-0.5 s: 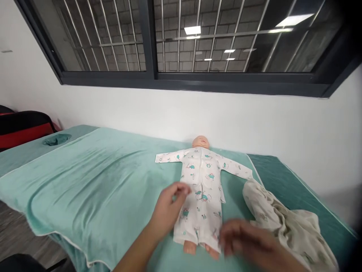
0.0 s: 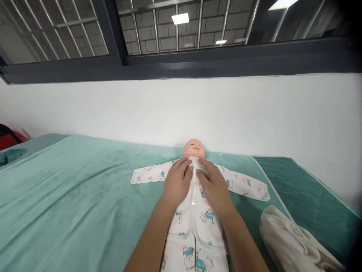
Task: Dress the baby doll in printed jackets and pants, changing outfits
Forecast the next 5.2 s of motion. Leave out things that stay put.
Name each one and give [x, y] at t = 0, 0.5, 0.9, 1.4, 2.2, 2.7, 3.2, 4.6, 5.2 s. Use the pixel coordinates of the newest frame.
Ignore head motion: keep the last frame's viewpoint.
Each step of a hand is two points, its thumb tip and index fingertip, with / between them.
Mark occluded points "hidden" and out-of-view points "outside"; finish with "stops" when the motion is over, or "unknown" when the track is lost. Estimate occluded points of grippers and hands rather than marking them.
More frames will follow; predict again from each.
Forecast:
left hand: [191, 167]/[194, 161] [191, 166]/[195, 160] [190, 166]/[195, 160] [191, 169]/[198, 162] [191, 169]/[198, 162] [194, 175]/[195, 179] [195, 177]/[194, 182] [193, 180]/[193, 182] [197, 180]/[198, 181]
right hand: [199, 171]/[197, 161] [200, 170]/[196, 162] [200, 169]/[196, 161] [198, 169]/[195, 158] [198, 169]/[198, 159] [200, 176]/[197, 159] stops

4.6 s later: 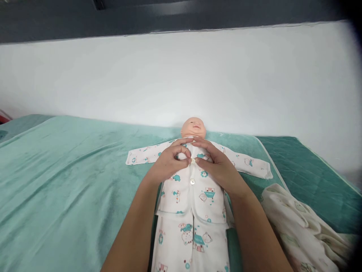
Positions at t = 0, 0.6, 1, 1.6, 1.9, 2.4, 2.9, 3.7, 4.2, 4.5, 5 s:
white printed baby jacket: [193, 175] [193, 174] [193, 179] [194, 176] [194, 176] [193, 178] [193, 178] [194, 179] [193, 179] [195, 179] [227, 179]
left hand: [191, 160]/[191, 163] [196, 160]/[196, 161] [197, 164]/[196, 168] [194, 184]/[191, 184] [194, 184]/[191, 186] [191, 186]/[189, 188] [191, 185]/[190, 188] [197, 187]/[198, 184] [194, 184]/[199, 184] [197, 185]/[193, 185] [168, 156]/[165, 154]
right hand: [198, 159]/[192, 144] [200, 158]/[194, 144] [200, 159]/[198, 144] [202, 180]/[205, 156] [200, 182]/[205, 156] [200, 182]/[204, 157] [200, 182]/[204, 157] [202, 181]/[204, 157] [196, 185]/[200, 179] [217, 173]/[220, 176] [233, 168]/[237, 161]

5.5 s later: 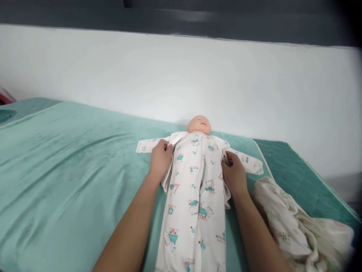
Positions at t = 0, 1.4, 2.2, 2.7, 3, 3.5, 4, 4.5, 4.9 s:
baby doll: [197, 162] [197, 162] [197, 162] [197, 162] [197, 162] [197, 162] [196, 163] [197, 164] [204, 165]
white printed baby jacket: [223, 159] [226, 167] [226, 169] [226, 169] [226, 169] [226, 169] [221, 151] [166, 169] [172, 170]
left hand: [170, 145]/[170, 149] [167, 145]/[170, 135] [170, 147]/[177, 137] [171, 147]/[178, 137] [171, 146]/[176, 138] [169, 144]/[173, 136] [164, 140]/[165, 135] [164, 142]/[166, 138] [161, 141]/[169, 135]
right hand: [221, 160]/[223, 151] [222, 150]/[218, 146] [221, 150]/[218, 144] [222, 150]/[219, 144] [221, 149]/[219, 144] [223, 152]/[218, 141] [173, 143]/[170, 144] [170, 147]/[169, 146] [177, 143]/[169, 139]

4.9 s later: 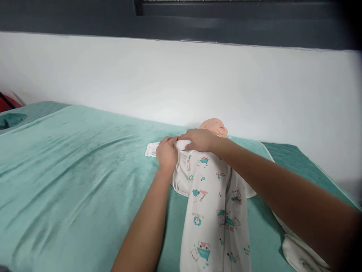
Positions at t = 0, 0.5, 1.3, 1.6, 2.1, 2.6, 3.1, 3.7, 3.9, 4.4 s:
baby doll: [214, 168] [220, 170] [210, 164] [210, 162] [211, 162] [204, 159] [203, 162] [195, 157] [196, 156] [197, 159]
white printed baby jacket: [182, 173] [184, 173] [239, 170] [244, 169] [246, 177] [241, 174] [240, 174] [236, 169] [238, 169] [243, 170]
left hand: [171, 144]/[178, 137] [169, 149]/[174, 142] [172, 150]/[175, 140] [180, 149]/[185, 138] [236, 152]/[233, 154] [235, 155]/[236, 150] [238, 152]/[235, 152] [223, 141]/[226, 139] [224, 138]/[226, 138] [228, 146]/[232, 146]
right hand: [187, 146]/[179, 142] [195, 144]/[187, 138] [236, 158]/[236, 148] [244, 156]/[240, 144] [239, 151]/[236, 148] [245, 152]/[242, 148] [247, 153]/[244, 148] [255, 154]/[251, 145] [253, 152]/[253, 144] [260, 146]/[260, 142]

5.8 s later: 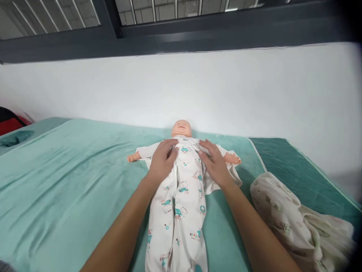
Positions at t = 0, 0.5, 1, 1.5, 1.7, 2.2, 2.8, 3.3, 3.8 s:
white printed baby pants: [179, 204] [164, 193] [163, 201] [161, 231] [159, 242] [159, 265] [169, 264] [170, 263] [167, 247]
left hand: [178, 147]/[182, 141] [174, 148]/[172, 142] [181, 157]/[176, 159] [174, 155]/[169, 167] [169, 154]/[166, 168] [159, 167]/[161, 177] [160, 177]/[162, 183] [159, 178]/[161, 180] [164, 170]/[163, 162]
right hand: [201, 151]/[199, 144] [187, 161]/[193, 143] [180, 171]/[186, 153] [179, 176]/[188, 176] [186, 180]/[195, 182] [195, 184]/[200, 184] [195, 196]/[201, 192] [191, 190]/[201, 196] [195, 191]/[197, 175]

